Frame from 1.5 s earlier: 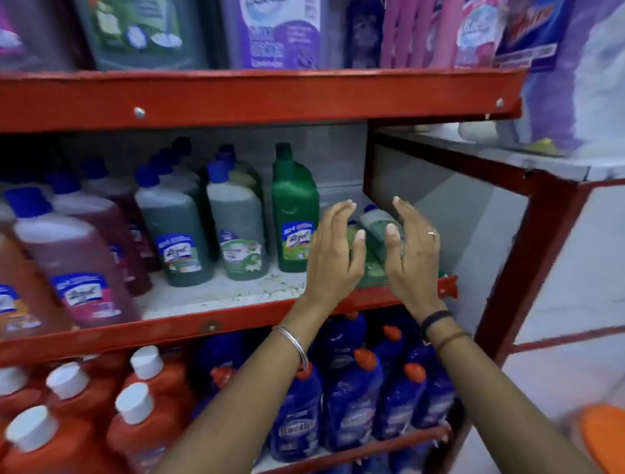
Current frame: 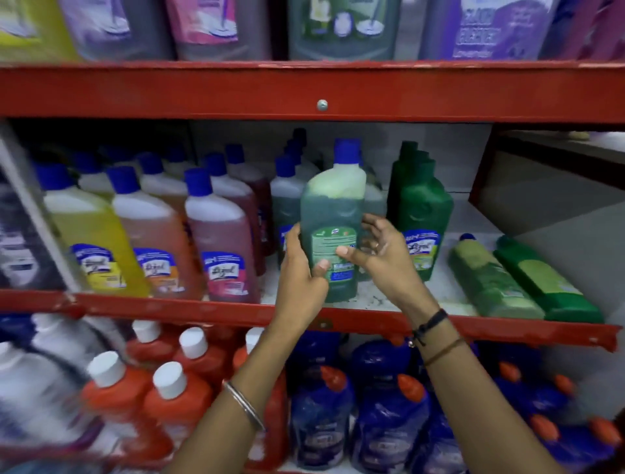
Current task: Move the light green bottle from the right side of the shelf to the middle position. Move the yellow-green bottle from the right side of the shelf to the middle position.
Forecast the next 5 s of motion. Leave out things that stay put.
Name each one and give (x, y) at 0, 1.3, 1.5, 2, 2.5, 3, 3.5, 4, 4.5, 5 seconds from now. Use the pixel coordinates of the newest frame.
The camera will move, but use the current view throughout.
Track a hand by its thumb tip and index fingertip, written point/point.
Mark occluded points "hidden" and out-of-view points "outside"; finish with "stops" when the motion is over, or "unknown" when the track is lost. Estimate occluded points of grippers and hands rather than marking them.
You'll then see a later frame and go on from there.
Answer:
pale teal-green Lizol bottle with blue cap: (332, 227) (290, 232) stops
yellow-green Bactin bottle with blue cap: (491, 280) (491, 280) (491, 280) (483, 272) (490, 268) (422, 232) (368, 242) (368, 240) (361, 239) (360, 239)
left hand: (324, 261)/(311, 221) (305, 288)/(264, 250) (318, 274)/(287, 240) (472, 289)/(462, 281) (501, 269)/(483, 279) (415, 278)/(403, 246) (366, 287)/(343, 274) (354, 287)/(342, 261) (361, 288)/(333, 258) (442, 263)/(413, 230)
right hand: (336, 250)/(350, 216) (301, 247)/(300, 241) (324, 251)/(328, 238) (509, 291)/(524, 295) (497, 258)/(497, 271) (423, 272)/(441, 236) (365, 272)/(381, 249) (349, 264)/(370, 246) (377, 257)/(370, 243) (448, 258)/(446, 248)

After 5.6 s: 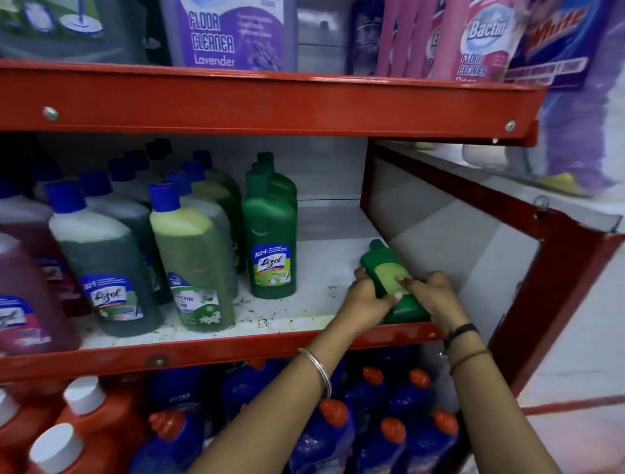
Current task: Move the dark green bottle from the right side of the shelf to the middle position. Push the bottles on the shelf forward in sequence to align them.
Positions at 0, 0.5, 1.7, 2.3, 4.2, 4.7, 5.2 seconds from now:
dark green Lizol bottle with green cap: (393, 281) (336, 249) (275, 256) (277, 266) stops
pink Lizol bottle with blue cap: (24, 298) (24, 298) (24, 298) (24, 298) (24, 298) outside outside
left hand: (400, 295)/(373, 276) (326, 296)/(299, 250) (260, 316)/(239, 269) (255, 337)/(234, 271) unknown
right hand: (398, 278)/(403, 287) (337, 279)/(350, 251) (285, 272)/(284, 258) (302, 281)/(291, 283) unknown

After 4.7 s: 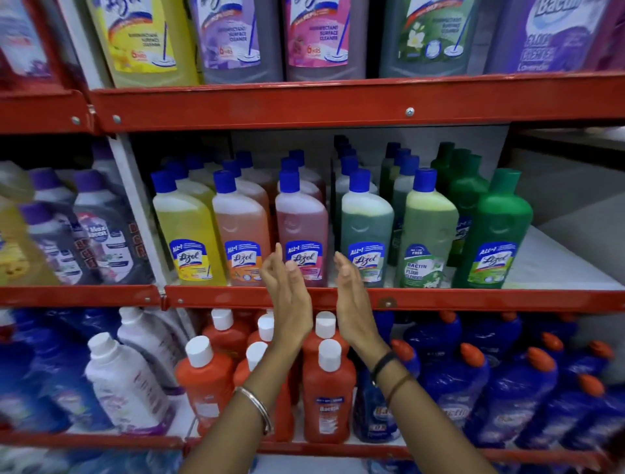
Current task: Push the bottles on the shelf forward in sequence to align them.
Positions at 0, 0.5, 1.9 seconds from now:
left hand: (291, 259)/(280, 242) (268, 256)/(248, 242) (178, 251)/(163, 238)
right hand: (343, 265)/(332, 252) (325, 258)/(319, 246) (192, 258)/(204, 261)

